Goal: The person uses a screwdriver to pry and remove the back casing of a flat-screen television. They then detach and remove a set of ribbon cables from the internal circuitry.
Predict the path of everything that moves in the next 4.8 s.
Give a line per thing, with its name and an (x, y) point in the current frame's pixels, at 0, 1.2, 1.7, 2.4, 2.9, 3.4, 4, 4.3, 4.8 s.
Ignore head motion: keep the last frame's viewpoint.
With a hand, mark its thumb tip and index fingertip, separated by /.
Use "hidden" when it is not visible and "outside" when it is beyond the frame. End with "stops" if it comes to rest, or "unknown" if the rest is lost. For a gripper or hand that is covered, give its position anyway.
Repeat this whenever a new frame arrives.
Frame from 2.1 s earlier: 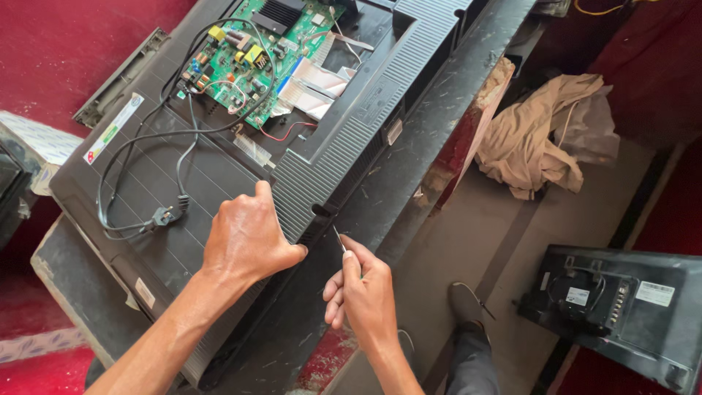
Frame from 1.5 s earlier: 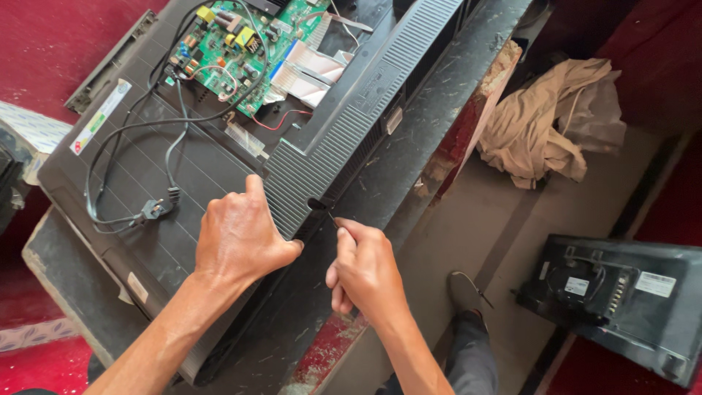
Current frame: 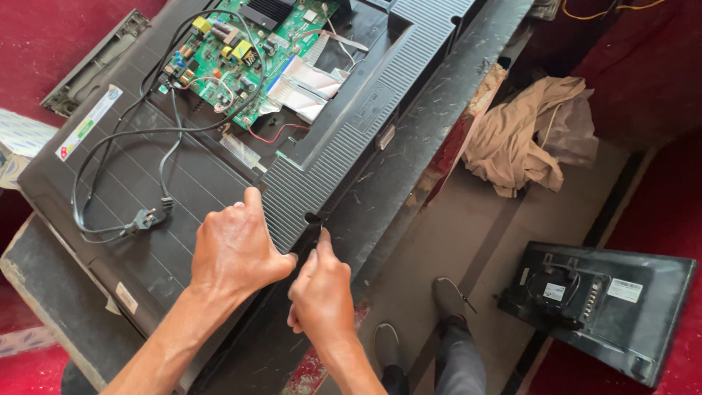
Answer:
small green-handled screwdriver with bare metal shaft: (322, 229) (347, 236) (353, 224) (344, 226) (398, 225) (442, 225) outside outside outside
left hand: (285, 249)/(251, 218) (326, 214)/(286, 163) (326, 206)/(291, 171) (336, 206)/(290, 159) (327, 206)/(296, 172) (340, 204)/(303, 162) (348, 208)/(304, 153) (353, 224)/(305, 165) (297, 220)/(251, 201)
right hand: (312, 254)/(316, 226) (350, 242)/(343, 220) (360, 221)/(344, 211) (346, 234)/(328, 220) (348, 226)/(326, 218) (433, 225)/(426, 215) outside outside outside

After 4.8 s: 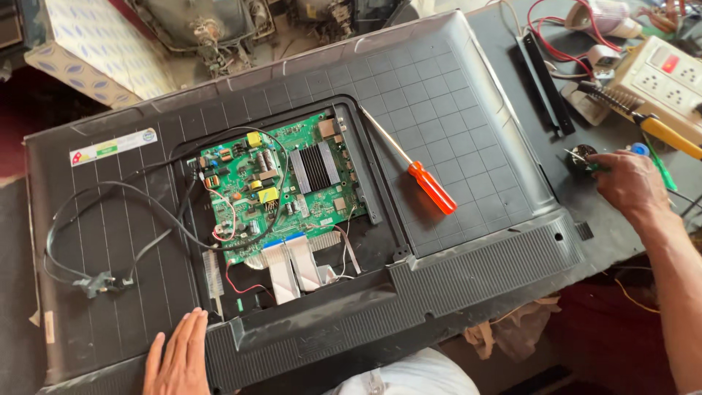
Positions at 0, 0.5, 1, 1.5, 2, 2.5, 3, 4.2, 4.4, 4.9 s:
small green-handled screwdriver with bare metal shaft: (590, 165) (605, 160) stops
left hand: (219, 352)/(194, 310) (200, 342)/(200, 323) (193, 381)/(195, 321) (203, 379)/(202, 318) (191, 368)/(197, 312) (184, 367)/(184, 313) (183, 372)/(184, 313) (465, 338)/(453, 254) (501, 324)/(489, 246) (515, 299)/(501, 252)
right hand: (597, 175)/(590, 159) (537, 240)/(536, 188) (474, 304)/(447, 244) (479, 295)/(452, 239) (476, 299)/(448, 239) (497, 296)/(451, 228) (495, 286)/(455, 233) (540, 301)/(539, 223) (614, 204)/(633, 175) (636, 169)/(637, 156)

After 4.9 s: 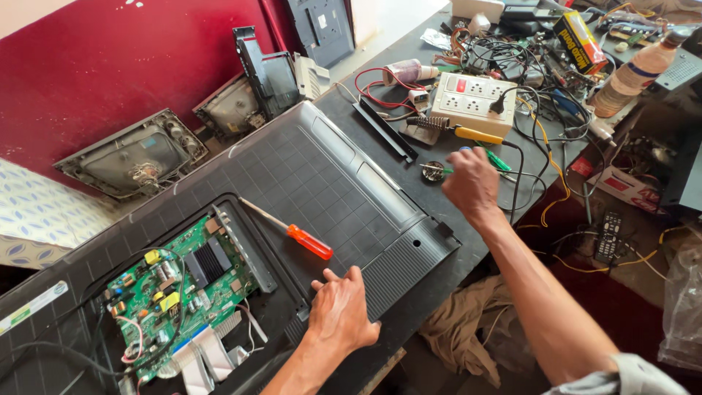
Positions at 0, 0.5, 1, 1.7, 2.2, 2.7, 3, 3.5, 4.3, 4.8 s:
translucent green tester screwdriver: (497, 161) (497, 161) (488, 160) (534, 244) outside outside outside outside outside (293, 392)
left hand: (375, 326)/(349, 286) (372, 319)/(348, 285) (381, 319)/(353, 273) (365, 300)/(348, 267) (372, 321)/(342, 286) (356, 313)/(328, 276) (356, 311)/(330, 275) (361, 308)/(335, 272) (360, 325)/(337, 256) outside/(253, 351)
right hand: (456, 174)/(451, 164) (507, 154)/(510, 146) (501, 171)/(506, 165) (541, 259)/(542, 247) outside outside outside outside outside outside

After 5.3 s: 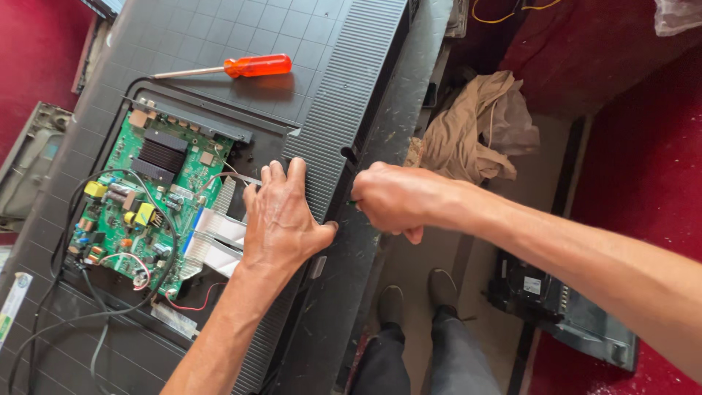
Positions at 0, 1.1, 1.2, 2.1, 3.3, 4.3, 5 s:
translucent green tester screwdriver: (354, 202) (357, 191) (359, 191) (353, 199) (349, 215) (347, 248) (293, 370)
left hand: (330, 226)/(300, 178) (325, 222)/(298, 180) (325, 222)/(298, 180) (321, 223)/(294, 183) (321, 226)/(291, 182) (325, 241)/(279, 164) outside
right hand: (382, 209)/(381, 216) (378, 211)/(365, 190) (370, 201)/(367, 194) (372, 216)/(356, 200) (366, 231)/(351, 212) (369, 270)/(353, 246) (311, 388)/(297, 363)

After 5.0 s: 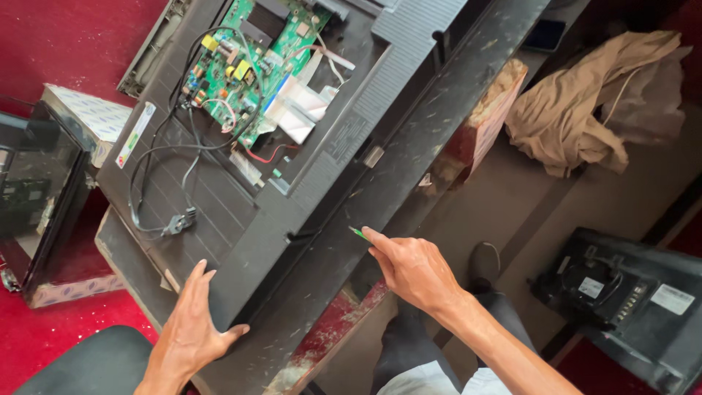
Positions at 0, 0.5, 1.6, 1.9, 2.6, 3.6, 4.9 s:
translucent green tester screwdriver: (361, 235) (276, 323) (293, 309) (294, 298) (286, 299) (321, 260) (325, 250)
left hand: (248, 327)/(210, 265) (236, 331)/(212, 289) (259, 311)/(229, 266) (259, 312)/(230, 266) (264, 306)/(234, 263) (298, 271)/(255, 231) (296, 262)/(259, 234)
right hand: (374, 254)/(365, 229) (282, 343)/(280, 319) (294, 328)/(300, 305) (296, 318)/(300, 296) (284, 317)/(293, 292) (316, 278)/(323, 253) (327, 268)/(329, 247)

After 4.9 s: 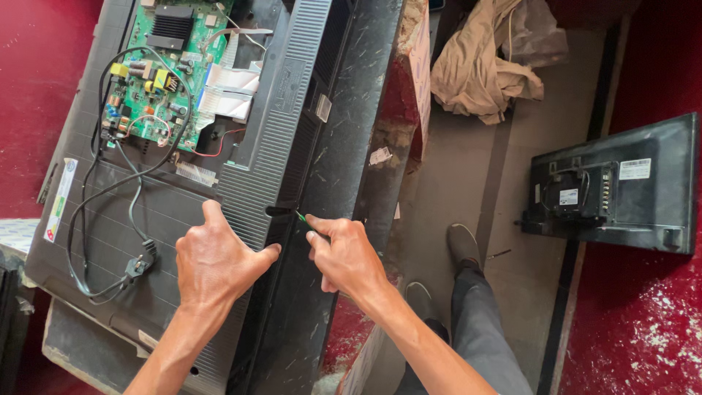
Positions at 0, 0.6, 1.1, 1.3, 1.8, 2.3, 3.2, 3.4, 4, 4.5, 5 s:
translucent green tester screwdriver: (304, 218) (308, 203) (305, 199) (303, 201) (298, 205) (299, 206) (299, 222) (298, 223) (292, 224) (300, 243) (283, 260)
left hand: (275, 245)/(221, 224) (276, 246)/(224, 224) (276, 248)/(223, 224) (275, 248)/(224, 224) (276, 241)/(214, 221) (272, 240)/(214, 224) (275, 239)/(216, 222) (275, 240)/(216, 222) (277, 241)/(219, 225) (267, 257)/(220, 227) (263, 257)/(217, 230)
right hand: (313, 234)/(307, 216) (321, 218)/(309, 201) (316, 203)/(319, 205) (313, 201)/(326, 206) (312, 213)/(300, 203) (321, 217)/(306, 209) (316, 233)/(302, 217) (316, 237)/(304, 221) (299, 231)/(295, 230) (323, 256)/(306, 246) (295, 273)/(282, 255)

